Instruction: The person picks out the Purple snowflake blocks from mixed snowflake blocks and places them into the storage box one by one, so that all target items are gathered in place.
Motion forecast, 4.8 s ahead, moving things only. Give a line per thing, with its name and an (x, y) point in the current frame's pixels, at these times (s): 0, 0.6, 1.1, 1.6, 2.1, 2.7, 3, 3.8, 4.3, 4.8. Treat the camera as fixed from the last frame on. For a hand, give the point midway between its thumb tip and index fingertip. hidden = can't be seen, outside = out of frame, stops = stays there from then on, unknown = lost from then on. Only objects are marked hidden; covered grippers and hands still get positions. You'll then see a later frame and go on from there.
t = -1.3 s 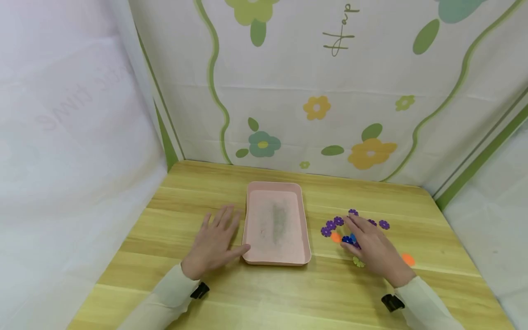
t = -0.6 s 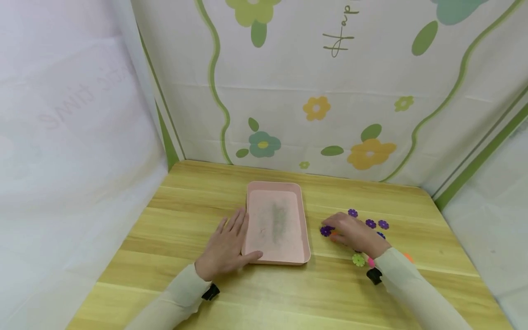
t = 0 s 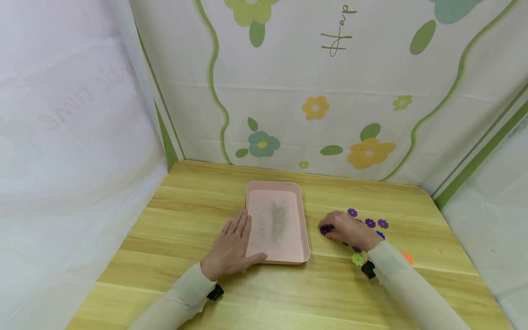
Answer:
purple snowflake block: (325, 230) (325, 225) (310, 200) (282, 193) (259, 194) stops
right hand: (323, 234) (322, 226) (311, 199) (282, 192) (261, 193) (261, 194) (261, 193) (330, 193) (362, 209) (354, 212)

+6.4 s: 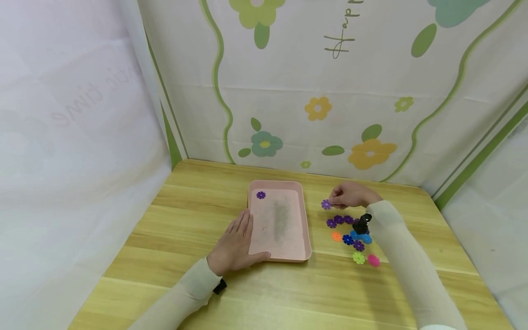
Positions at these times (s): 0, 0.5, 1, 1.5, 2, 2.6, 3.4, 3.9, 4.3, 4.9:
purple snowflake block: (327, 204) (287, 201) (264, 203) (262, 205) stops
right hand: (334, 205) (295, 199) (269, 202) (266, 205) (267, 205) (304, 209) (362, 239) (363, 253) (361, 251) (363, 245)

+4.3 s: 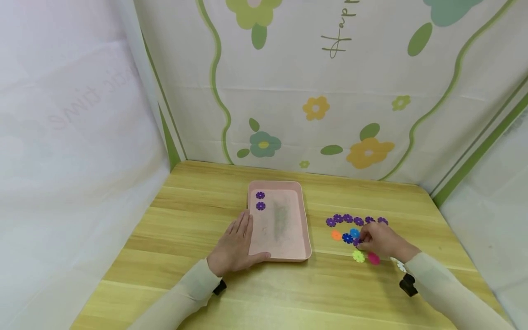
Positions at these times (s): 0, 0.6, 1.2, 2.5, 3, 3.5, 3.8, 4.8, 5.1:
purple snowflake block: (358, 243) (357, 242) (343, 222) (269, 213) (263, 216) stops
right hand: (361, 249) (362, 243) (347, 221) (272, 212) (264, 215) (274, 212) (302, 203) (390, 218) (387, 223)

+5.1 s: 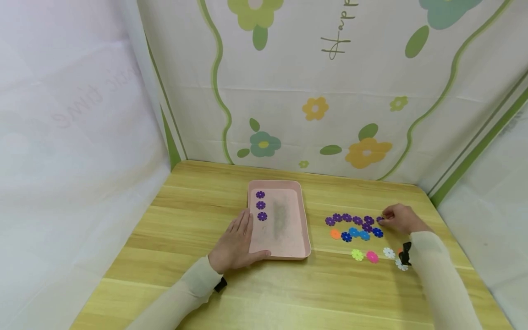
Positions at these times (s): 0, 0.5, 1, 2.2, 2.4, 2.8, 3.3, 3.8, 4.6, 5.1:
purple snowflake block: (381, 220) (382, 219) (376, 214) (292, 216) (283, 219) (269, 225) (264, 229) stops
right hand: (385, 222) (387, 224) (382, 215) (296, 215) (287, 217) (272, 224) (268, 228) (270, 227) (333, 212) (370, 216)

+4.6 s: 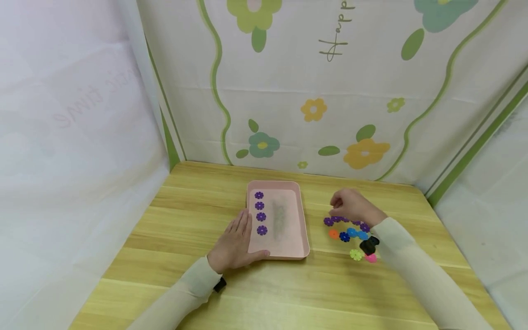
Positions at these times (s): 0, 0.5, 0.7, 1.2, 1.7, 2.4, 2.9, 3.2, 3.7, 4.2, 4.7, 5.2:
purple snowflake block: (367, 220) (367, 220) (367, 220) (367, 220) (366, 218) (359, 216) (330, 216) (310, 221) (281, 233) (266, 242) stops
right hand: (331, 211) (368, 216) (372, 217) (371, 223) (368, 223) (366, 218) (336, 216) (315, 220) (284, 231) (268, 242) (265, 245) (276, 236)

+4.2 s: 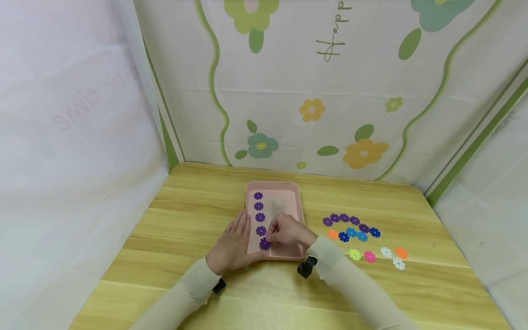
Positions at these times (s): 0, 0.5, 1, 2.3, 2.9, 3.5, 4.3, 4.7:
purple snowflake block: (328, 221) (328, 221) (328, 221) (327, 221) (326, 217) (324, 205) (290, 192) (282, 192)
right hand: (267, 242) (264, 245) (274, 237) (325, 223) (325, 220) (328, 204) (292, 190) (285, 190)

